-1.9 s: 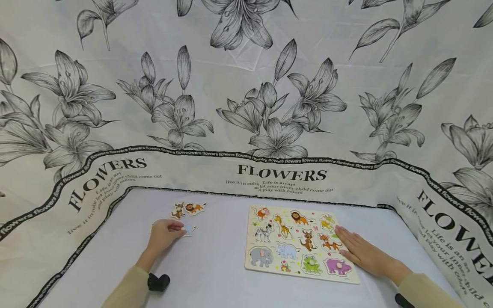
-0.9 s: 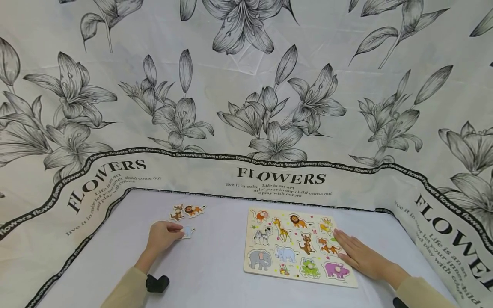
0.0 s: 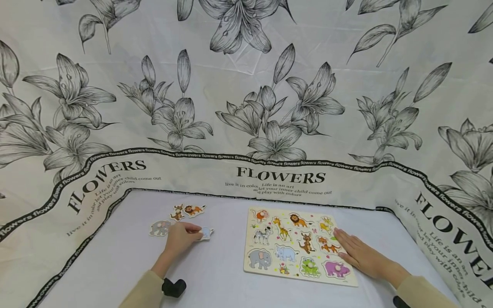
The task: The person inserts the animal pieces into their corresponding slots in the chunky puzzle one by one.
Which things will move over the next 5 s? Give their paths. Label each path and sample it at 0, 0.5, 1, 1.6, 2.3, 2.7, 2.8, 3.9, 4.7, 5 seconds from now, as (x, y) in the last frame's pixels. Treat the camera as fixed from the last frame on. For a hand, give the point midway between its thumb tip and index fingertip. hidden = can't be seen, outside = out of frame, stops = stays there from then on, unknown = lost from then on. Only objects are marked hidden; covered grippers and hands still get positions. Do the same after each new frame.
light blue rhino puzzle piece: (204, 234) (217, 236) (228, 236) (243, 237) (264, 244) (271, 249) (273, 250) (284, 253) (289, 254) (289, 254)
left hand: (210, 232) (222, 233) (233, 233) (248, 234) (270, 242) (276, 245) (278, 245) (288, 249) (294, 252) (295, 252)

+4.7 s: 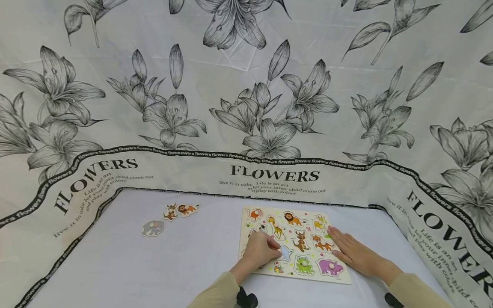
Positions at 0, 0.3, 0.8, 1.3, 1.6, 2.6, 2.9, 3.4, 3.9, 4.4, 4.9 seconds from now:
left hand: (288, 250) (289, 250) (289, 250) (289, 251) (288, 251) (287, 252) (280, 246) (269, 235) (251, 227) (229, 221) (208, 215)

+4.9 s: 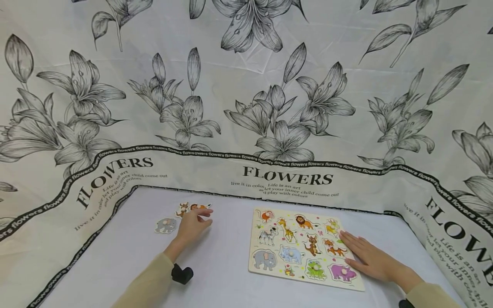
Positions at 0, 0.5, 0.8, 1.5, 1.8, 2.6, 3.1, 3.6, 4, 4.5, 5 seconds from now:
brown kangaroo puzzle piece: (183, 210) (183, 210) (183, 210) (183, 210) (184, 209) (185, 210) (185, 210) (184, 211) (183, 211) (190, 213) (200, 218)
left hand: (220, 215) (205, 207) (199, 203) (190, 206) (191, 208) (193, 209) (192, 210) (191, 211) (191, 210) (198, 211) (210, 216)

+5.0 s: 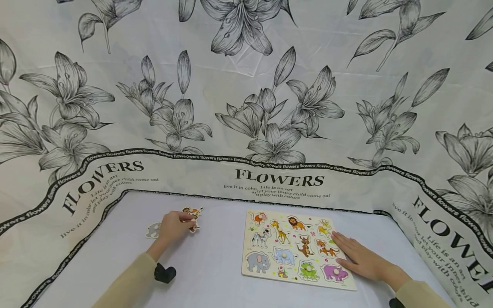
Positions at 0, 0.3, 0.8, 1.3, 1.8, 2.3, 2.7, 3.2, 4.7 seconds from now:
brown kangaroo puzzle piece: (193, 222) (203, 225) (220, 227) (238, 229) (255, 233) (270, 238) (278, 242) (290, 243) (305, 247)
left hand: (203, 220) (213, 222) (230, 224) (247, 227) (264, 229) (279, 235) (288, 238) (299, 239) (313, 242)

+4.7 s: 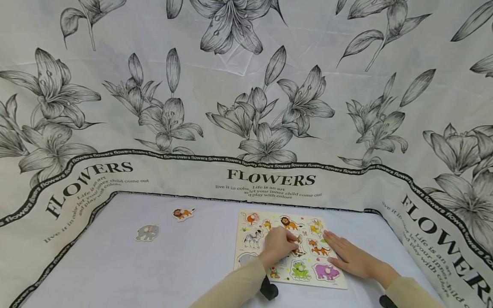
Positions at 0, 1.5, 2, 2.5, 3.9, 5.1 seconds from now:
left hand: (305, 242) (307, 247) (296, 239) (279, 231) (228, 210) (195, 207)

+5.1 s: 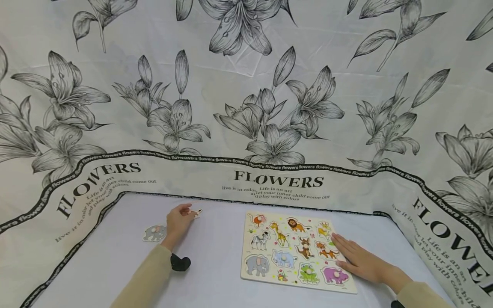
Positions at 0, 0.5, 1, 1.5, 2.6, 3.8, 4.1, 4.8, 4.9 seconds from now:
orange lion puzzle piece: (191, 214) (191, 213) (191, 214) (191, 214) (196, 217) (228, 221) (239, 220) (264, 219) (269, 220)
left hand: (201, 208) (198, 210) (198, 212) (198, 212) (202, 213) (236, 217) (247, 217) (271, 216) (274, 216)

